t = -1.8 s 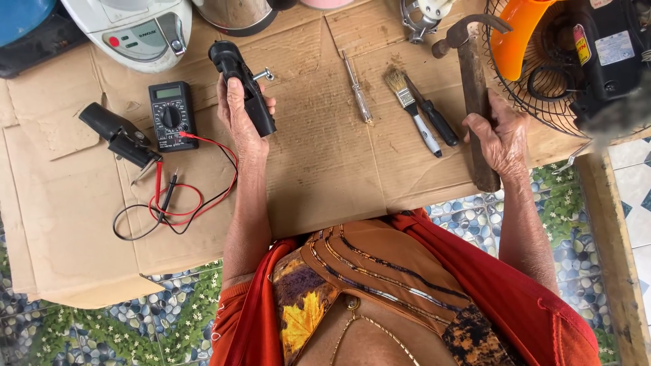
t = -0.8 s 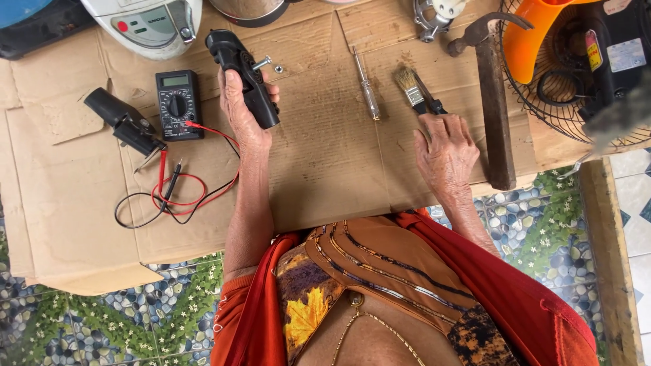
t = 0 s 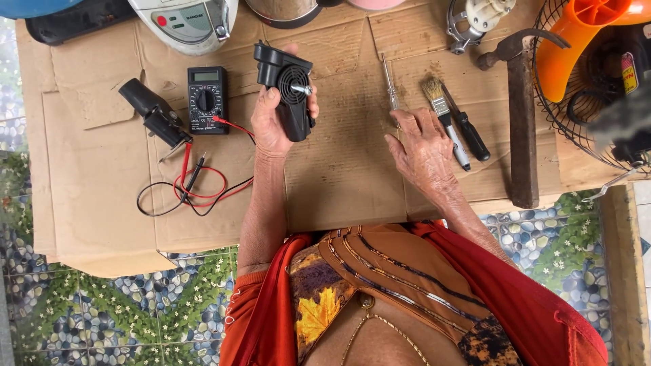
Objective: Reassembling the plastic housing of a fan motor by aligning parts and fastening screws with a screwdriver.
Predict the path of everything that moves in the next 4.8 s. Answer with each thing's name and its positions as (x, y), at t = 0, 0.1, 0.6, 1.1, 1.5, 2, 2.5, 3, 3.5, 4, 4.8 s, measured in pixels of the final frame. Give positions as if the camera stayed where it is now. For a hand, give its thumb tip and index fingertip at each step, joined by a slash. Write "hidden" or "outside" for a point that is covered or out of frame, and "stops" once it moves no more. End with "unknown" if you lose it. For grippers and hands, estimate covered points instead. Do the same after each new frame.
black plastic fan housing with bolt: (289, 89) (290, 95) (268, 86) (279, 83) (280, 84) (293, 91) (299, 98) stops
black-handled screwdriver: (463, 121) (463, 121) (463, 121) (463, 121) (464, 113) (470, 97) (357, 108) (350, 113) (355, 116) (361, 110) (351, 116)
left hand: (277, 92)/(292, 47) (277, 97)/(300, 52) (239, 77)/(272, 44) (251, 74)/(292, 60) (249, 71)/(296, 72) (267, 81)/(303, 80) (317, 94)/(277, 71) (325, 96)/(285, 78) (322, 93)/(279, 75) (318, 93)/(275, 75) (319, 95)/(282, 78)
right hand: (393, 136)/(394, 112) (388, 133)/(390, 109) (391, 128)/(399, 104) (399, 123)/(407, 101) (466, 128)/(476, 113) (470, 115)/(476, 96) (364, 128)/(368, 103) (355, 129)/(345, 107) (362, 134)/(357, 112) (368, 129)/(359, 103) (355, 125)/(351, 101)

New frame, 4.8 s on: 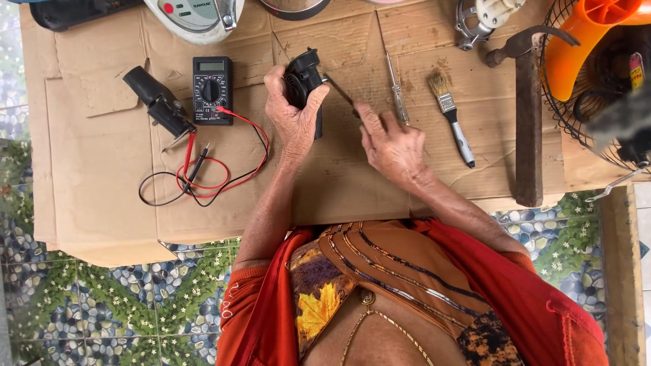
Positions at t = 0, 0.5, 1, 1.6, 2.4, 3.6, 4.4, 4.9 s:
black-handled screwdriver: (359, 112) (388, 106) (357, 115) (389, 102) (384, 104) (360, 111) (386, 132) (392, 125)
left hand: (326, 89)/(290, 70) (320, 84)/(286, 70) (322, 85)/(290, 68) (310, 83)/(281, 70) (306, 82)/(278, 65) (299, 82)/(280, 65) stops
right hand: (361, 121)/(359, 97) (392, 126)/(400, 94) (365, 127)/(358, 98) (389, 125)/(403, 92) (385, 126)/(397, 88) (368, 128)/(370, 98) (383, 136)/(392, 106) (387, 131)/(393, 103)

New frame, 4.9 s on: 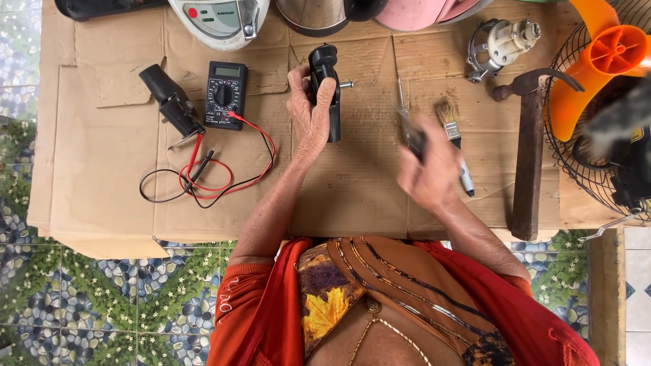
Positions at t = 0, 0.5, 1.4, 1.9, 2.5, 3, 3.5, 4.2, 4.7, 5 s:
black plastic fan housing with bolt: (325, 90) (320, 92) (324, 91) (324, 92) (325, 91) (337, 97) (367, 88) (373, 111) (318, 81) (320, 82)
black-handled screwdriver: (414, 136) (400, 132) (412, 137) (410, 147) (372, 108) (358, 111) (411, 95) (405, 99) (368, 111) (381, 120)
left hand: (333, 82)/(314, 69) (323, 80)/(311, 70) (332, 80)/(317, 67) (331, 80)/(317, 71) (308, 74)/(321, 76) (318, 79)/(338, 81) (357, 90)/(353, 108) (378, 135)/(377, 92) (325, 82)/(317, 65) (329, 83)/(319, 71)
right hand: (408, 141)/(419, 114) (391, 146)/(397, 121) (407, 154)/(416, 122) (408, 160)/(418, 128) (362, 131)/(362, 116) (336, 148)/(362, 111) (379, 116)/(405, 112) (379, 118)/(402, 120) (375, 126)/(379, 107) (382, 135)/(389, 114)

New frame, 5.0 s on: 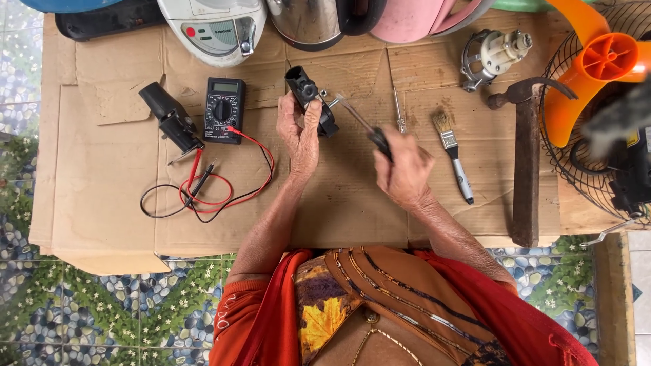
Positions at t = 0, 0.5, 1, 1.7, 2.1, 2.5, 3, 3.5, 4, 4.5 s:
black plastic fan housing with bolt: (311, 101) (316, 103) (311, 107) (311, 107) (308, 106) (308, 109) (303, 114) (324, 123) (329, 123) (330, 121)
black-handled screwdriver: (373, 133) (369, 123) (385, 135) (381, 132) (374, 130) (372, 138) (380, 157) (370, 161) (374, 156) (380, 155)
left hand: (320, 101)/(310, 90) (323, 101)/(317, 99) (316, 101)/(311, 101) (314, 102)/(311, 102) (307, 101)/(310, 102) (287, 95)/(307, 87) (280, 96)/(320, 86) (302, 101)/(342, 98) (307, 106)/(337, 99) (317, 103)/(321, 99)
right hand: (375, 148)/(381, 127) (377, 134)/(381, 112) (390, 155)/(396, 128) (387, 151)/(392, 129) (379, 146)/(386, 125) (379, 154)/(380, 138) (391, 173)/(391, 156) (382, 173)/(378, 158) (388, 171)/(379, 159) (395, 171)/(387, 161)

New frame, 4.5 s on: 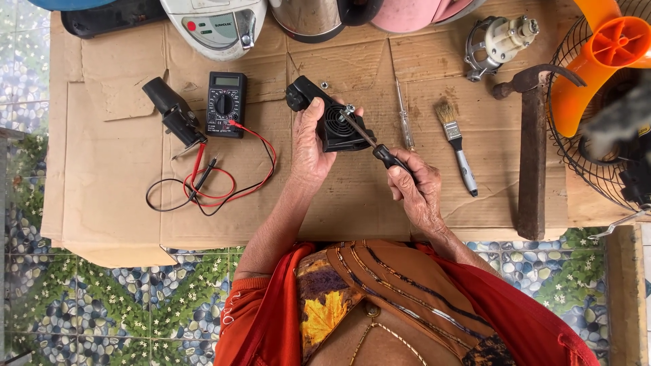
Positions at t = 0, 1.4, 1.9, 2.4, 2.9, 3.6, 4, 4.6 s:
left hand: (316, 99)/(320, 94) (323, 101)/(318, 94) (324, 105)/(322, 93) (322, 109)/(315, 97) (322, 107)/(316, 103) (326, 112)/(315, 105) (310, 116)/(312, 106) (316, 113)/(306, 108)
right hand: (395, 167)/(387, 157) (397, 162)/(386, 155) (395, 163)/(385, 155) (392, 167)/(378, 159) (392, 166)/(378, 158) (391, 169)/(378, 162) (393, 167)/(381, 161) (379, 165)/(369, 161)

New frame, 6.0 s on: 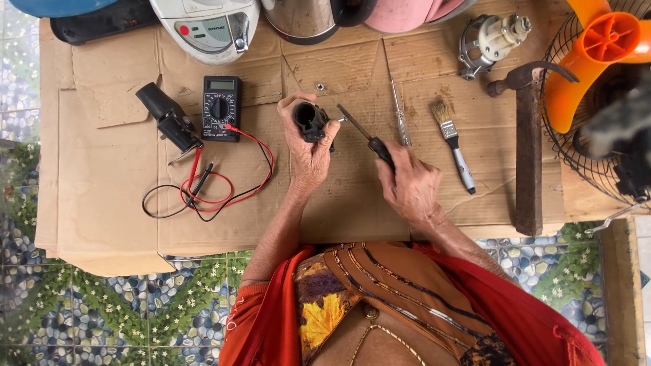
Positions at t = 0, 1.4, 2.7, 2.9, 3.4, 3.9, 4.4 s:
black plastic fan housing with bolt: (313, 122) (357, 142) (328, 110) (322, 110) (325, 111) stops
black-handled screwdriver: (374, 143) (384, 141) (377, 121) (387, 110) (365, 107) (363, 99) (352, 100)
left hand: (337, 120)/(314, 106) (378, 148)/(374, 138) (347, 116)/(327, 90) (347, 120)/(303, 80) (352, 124)/(311, 88) stops
right hand: (378, 159)/(383, 142) (363, 167)/(389, 144) (373, 147)/(379, 130) (393, 132)/(396, 106) (372, 125)/(377, 101) (374, 121)/(378, 97) (361, 114)/(363, 97)

